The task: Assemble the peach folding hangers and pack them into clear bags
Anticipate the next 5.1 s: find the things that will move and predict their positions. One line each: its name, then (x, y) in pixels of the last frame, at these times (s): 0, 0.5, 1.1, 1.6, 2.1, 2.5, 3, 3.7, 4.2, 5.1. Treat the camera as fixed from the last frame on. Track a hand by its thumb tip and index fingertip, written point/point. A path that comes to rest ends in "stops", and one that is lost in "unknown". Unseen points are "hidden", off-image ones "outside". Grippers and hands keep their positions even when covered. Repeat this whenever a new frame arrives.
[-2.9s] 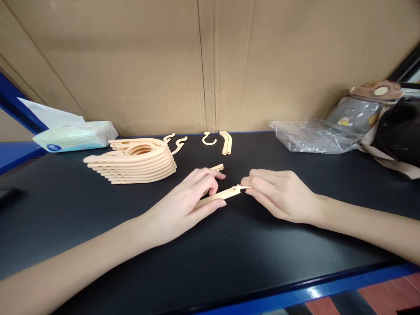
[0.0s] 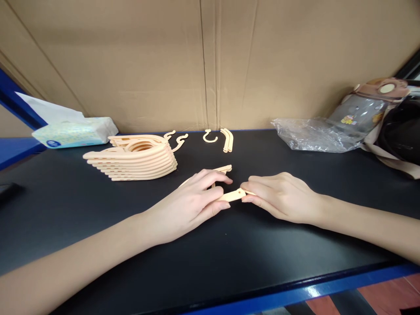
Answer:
peach folding hanger: (217, 190) (217, 190) (217, 192) (216, 193) (216, 193) (208, 195) (208, 195) (206, 194) (207, 196) (212, 196)
small peach hanger extension: (251, 192) (250, 195) (252, 198) (254, 199) (255, 201) (255, 205) (235, 191) (226, 199) (218, 210) (230, 201)
left hand: (226, 204)/(218, 211) (227, 205)/(220, 212) (227, 206)/(218, 213) (227, 207)/(216, 214) (227, 207)/(220, 212) (209, 187)/(217, 181) (207, 178)/(208, 176) (199, 174)/(203, 171) (200, 174)/(205, 172) (209, 185)/(210, 181)
right hand: (245, 199)/(248, 197) (244, 198)/(250, 192) (244, 197)/(251, 194) (245, 197)/(251, 197) (245, 199)/(253, 202) (249, 205)/(250, 206) (250, 206)/(241, 210) (250, 210)/(236, 214) (247, 229)/(237, 226) (253, 206)/(231, 210)

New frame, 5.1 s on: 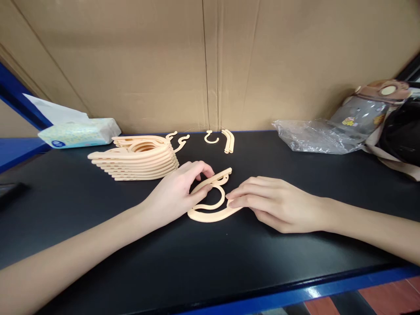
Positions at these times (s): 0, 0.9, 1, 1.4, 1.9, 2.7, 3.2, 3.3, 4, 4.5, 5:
peach folding hanger: (213, 196) (229, 209) (233, 212) (233, 200) (226, 181) (226, 184) (226, 185) (227, 185) (226, 197) (142, 128) (129, 142)
small peach hanger extension: (231, 201) (238, 197) (238, 197) (228, 184) (217, 172) hidden hidden hidden hidden hidden hidden
left hand: (210, 185)/(212, 181) (207, 193)/(222, 181) (207, 196)/(223, 179) (217, 215)/(229, 176) (217, 198)/(221, 167) (218, 199)/(226, 168) (219, 201)/(229, 170) (220, 204)/(230, 171) (224, 216)/(235, 174) (152, 152)/(155, 110) (132, 152)/(140, 125)
right hand: (254, 206)/(232, 210) (253, 188)/(237, 184) (250, 191)/(237, 186) (246, 213)/(227, 187) (246, 176)/(245, 178) (246, 186)/(251, 192) (247, 190)/(252, 194) (249, 193)/(252, 195) (253, 195)/(251, 203) (252, 179)/(239, 184) (250, 186)/(240, 190)

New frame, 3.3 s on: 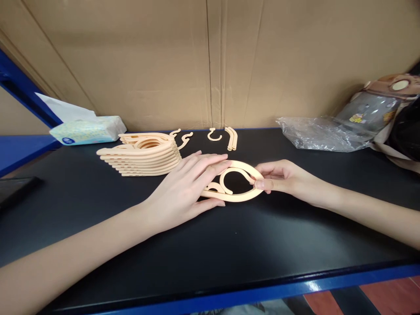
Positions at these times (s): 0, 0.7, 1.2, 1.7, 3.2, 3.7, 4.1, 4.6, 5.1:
peach folding hanger: (230, 181) (228, 192) (152, 126) (138, 140) stops
left hand: (223, 200)/(233, 168) (227, 211)/(238, 171) (159, 148)/(160, 108) (139, 148)/(146, 122) (127, 154)/(133, 120) (132, 138)/(131, 100) (209, 197)/(222, 163) (214, 205)/(224, 181) unknown
right hand: (251, 189)/(254, 191) (256, 190)/(253, 198) (254, 176)/(242, 181) (252, 182)/(243, 186) (252, 187)/(242, 188) (253, 187)/(242, 189) (253, 187)/(242, 188) (252, 186)/(242, 188) (247, 177)/(243, 182)

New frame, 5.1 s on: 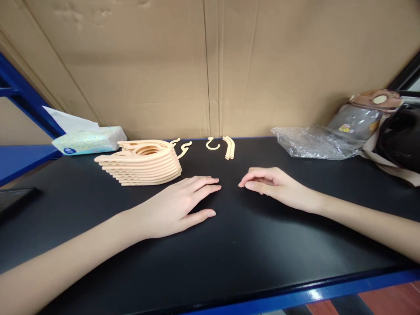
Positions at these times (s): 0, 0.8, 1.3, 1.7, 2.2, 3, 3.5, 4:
curved peach hanger arm: (228, 147) (228, 146) (237, 193) (235, 210) stops
curved peach hanger arm: (232, 146) (231, 144) (236, 187) (234, 203) stops
right hand: (244, 185)/(241, 190) (232, 152)/(235, 148) (256, 191)/(252, 189) (256, 218)/(250, 212) (255, 221)/(251, 212) (256, 220)/(248, 210) (255, 220)/(248, 210) (252, 221)/(249, 209)

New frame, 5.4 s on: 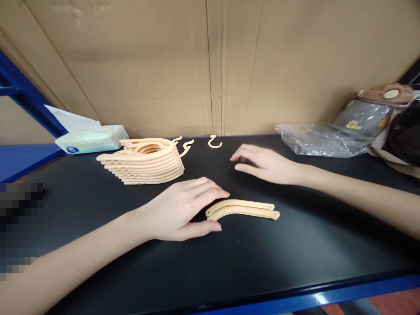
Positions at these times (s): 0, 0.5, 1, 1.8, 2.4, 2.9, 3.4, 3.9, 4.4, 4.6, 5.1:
peach hanger hook: (214, 143) (214, 150) (217, 185) (217, 185) (216, 187) (217, 188) (219, 187) (218, 185) stops
small peach hanger extension: (186, 148) (186, 148) (186, 148) (183, 149) (223, 153) (238, 172) (254, 173) (254, 174) (248, 175) stops
small peach hanger extension: (177, 140) (177, 140) (177, 140) (176, 141) (216, 147) (236, 164) (254, 171) (252, 170) (246, 171) stops
left hand: (222, 227)/(230, 199) (211, 199)/(223, 191) (212, 199)/(223, 189) (212, 198)/(222, 190) (212, 199)/(221, 190) (212, 199)/(222, 190) (213, 198)/(223, 189) (212, 198)/(222, 190) (214, 195)/(220, 187) stops
right hand: (237, 168)/(232, 164) (225, 158)/(219, 159) (244, 183)/(223, 199) (187, 143)/(166, 142) (217, 144)/(211, 147) (244, 160)/(243, 162) (265, 164)/(265, 165) (265, 165)/(257, 165) (258, 168)/(254, 170) stops

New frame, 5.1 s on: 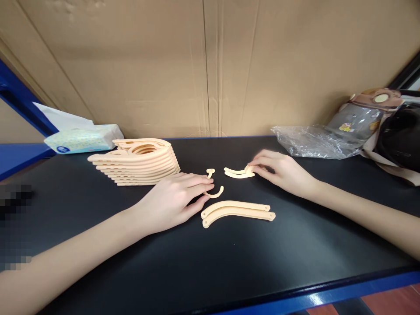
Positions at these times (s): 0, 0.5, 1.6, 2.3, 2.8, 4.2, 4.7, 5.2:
curved peach hanger arm: (238, 213) (238, 213) (238, 213) (238, 213) (238, 213) (238, 213) (248, 234) (246, 239)
peach hanger hook: (212, 186) (212, 186) (215, 192) (237, 216) (233, 190) (245, 172) (246, 180) (250, 185)
left hand: (209, 196)/(215, 189) (208, 196)/(215, 189) (217, 210)/(220, 206) (228, 227)/(227, 224) (223, 209)/(220, 204) (219, 226)/(204, 221) (219, 223)/(208, 223) (219, 207)/(212, 209)
right hand: (254, 168)/(248, 169) (256, 165)/(248, 167) (251, 187)/(233, 171) (245, 204)/(228, 198) (246, 191)/(243, 194) (251, 190)/(242, 178) (248, 186)/(240, 182) (248, 185)/(245, 188)

